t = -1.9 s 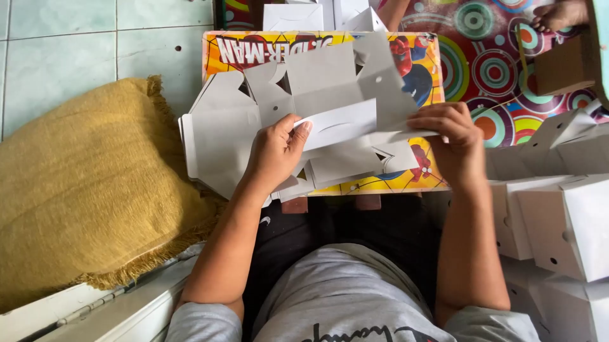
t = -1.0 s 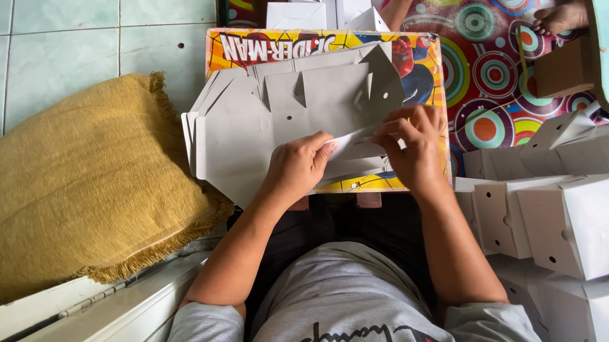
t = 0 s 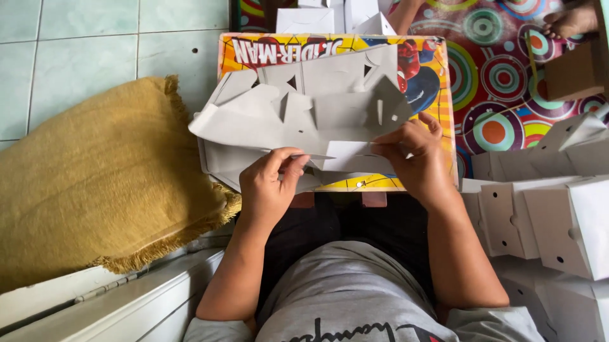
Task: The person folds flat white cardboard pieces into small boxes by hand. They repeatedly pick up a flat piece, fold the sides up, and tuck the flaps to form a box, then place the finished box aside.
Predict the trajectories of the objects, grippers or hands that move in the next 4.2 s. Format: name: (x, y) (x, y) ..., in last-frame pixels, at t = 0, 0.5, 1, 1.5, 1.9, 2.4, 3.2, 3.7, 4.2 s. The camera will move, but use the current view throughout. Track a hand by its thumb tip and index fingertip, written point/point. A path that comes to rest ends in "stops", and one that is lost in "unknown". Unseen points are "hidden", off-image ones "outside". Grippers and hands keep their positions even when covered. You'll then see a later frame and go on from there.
white cardboard folding box: (319, 119) (332, 107) (350, 112) (384, 106) (398, 120) (344, 121) (369, 114) (388, 116) (391, 113)
left hand: (308, 158)/(302, 153) (336, 158)/(321, 153) (346, 172)/(347, 153) (300, 152)/(301, 138) (320, 154)/(306, 118) (330, 147)/(325, 143) (357, 142)/(345, 147) (373, 137)/(363, 148) (391, 130)/(370, 140)
right hand: (372, 147)/(378, 144) (352, 156)/(357, 157) (357, 161)/(359, 152) (425, 150)/(423, 153) (422, 128)/(423, 104) (412, 112)/(402, 96) (378, 132)/(389, 105) (416, 131)/(426, 120) (399, 136)/(400, 142)

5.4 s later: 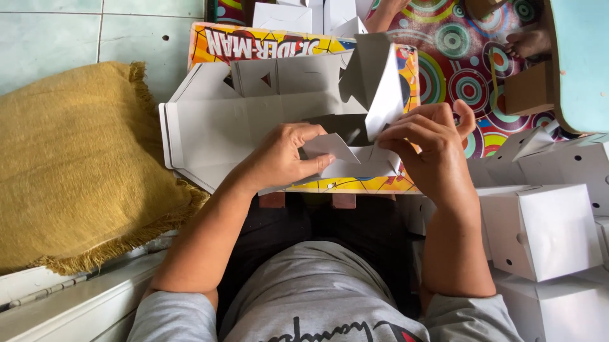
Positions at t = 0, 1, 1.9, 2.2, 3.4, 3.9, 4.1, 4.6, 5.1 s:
white cardboard folding box: (362, 123) (369, 121) (357, 123) (361, 119) (315, 103) (307, 96) (296, 97) (294, 112) (301, 126)
left hand: (328, 161)/(330, 152) (341, 157)/(331, 151) (349, 163)/(335, 160) (360, 164)/(344, 160) (255, 130)/(304, 116) (257, 134)/(297, 117) (262, 136)/(293, 122) (305, 174)/(234, 99) (310, 178)/(258, 123)
right hand: (378, 139)/(381, 139) (378, 137)/(383, 139) (368, 147)/(365, 152) (367, 150)/(371, 144) (373, 133)/(374, 120) (346, 122)/(361, 115) (328, 138)/(341, 123) (342, 175)/(369, 109) (343, 108)/(323, 92)

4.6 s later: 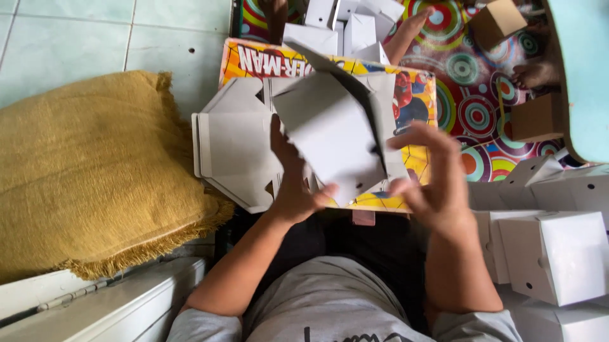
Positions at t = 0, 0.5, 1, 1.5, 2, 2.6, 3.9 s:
white cardboard folding box: (333, 128) (339, 141) (342, 146) (344, 147) (336, 141) (340, 143) (344, 143)
left hand: (341, 188)/(273, 112) (338, 192)/(302, 137) (341, 197)/(306, 140) (344, 194)/(313, 143) (337, 208)/(289, 121) (335, 182)/(293, 131) (343, 201)/(296, 133)
right hand: (384, 191)/(414, 130) (383, 127)/(367, 111) (386, 129)/(368, 126) (386, 147)/(371, 135) (413, 156)/(404, 92) (329, 180)/(368, 116) (336, 177)/(371, 131)

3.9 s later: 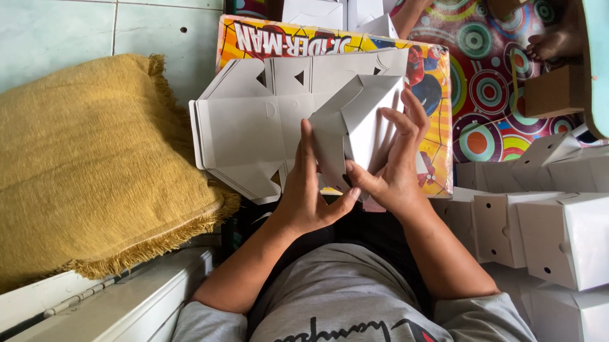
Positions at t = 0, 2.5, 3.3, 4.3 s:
white cardboard folding box: (276, 128) (334, 117) (314, 118) (320, 127)
left hand: (354, 191)/(302, 119) (323, 147)/(324, 146) (327, 155)/(328, 151) (319, 235)/(330, 223)
right hand: (346, 165)/(384, 114) (510, 172)/(531, 133) (404, 134)/(409, 137) (391, 154)/(405, 145)

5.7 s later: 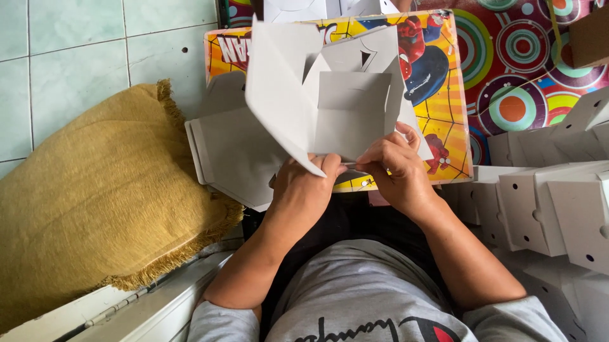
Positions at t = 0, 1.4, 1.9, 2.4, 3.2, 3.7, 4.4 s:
white cardboard folding box: (333, 105) (317, 106) (337, 96) (347, 105) (357, 96) (348, 111) (347, 126)
left hand: (345, 168)/(334, 169) (314, 140)/(301, 138) (326, 124)/(327, 131) (327, 138)/(318, 131) (350, 124)/(361, 102) (324, 164)/(307, 155) (322, 156)/(313, 157)
right hand: (358, 161)/(360, 164) (434, 90)/(432, 78) (349, 130)/(376, 89) (362, 140)/(380, 116) (367, 136)/(370, 118) (365, 133)/(362, 139) (365, 150)/(372, 152)

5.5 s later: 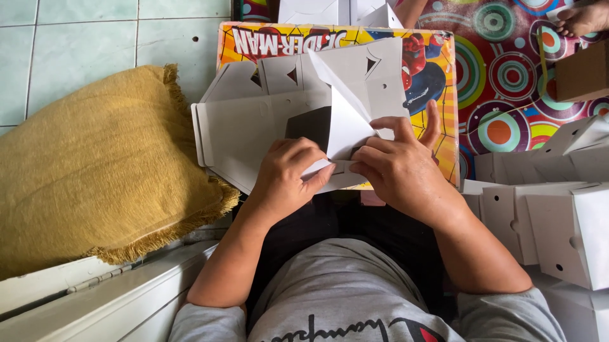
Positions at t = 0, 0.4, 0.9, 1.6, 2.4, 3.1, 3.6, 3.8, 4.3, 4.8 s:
white cardboard folding box: (341, 131) (340, 129) (348, 124) (346, 132) (342, 123) (331, 95) (331, 104) (332, 100) (320, 101) (318, 108)
left hand: (331, 164)/(322, 163) (343, 171)/(329, 162) (340, 162)/(333, 165) (350, 166)/(339, 173) (287, 147)/(329, 127) (269, 129)/(304, 113) (264, 128)/(306, 112) (272, 125)/(308, 107) (270, 136)/(295, 118) (273, 137)/(296, 123)
right hand: (353, 158)/(363, 168) (357, 159)/(363, 169) (363, 160)/(364, 152) (369, 160)/(368, 150) (389, 144)/(392, 148) (351, 155)/(349, 146) (392, 147)/(397, 130) (357, 144)/(385, 123) (343, 146)/(367, 135) (348, 162)/(362, 159)

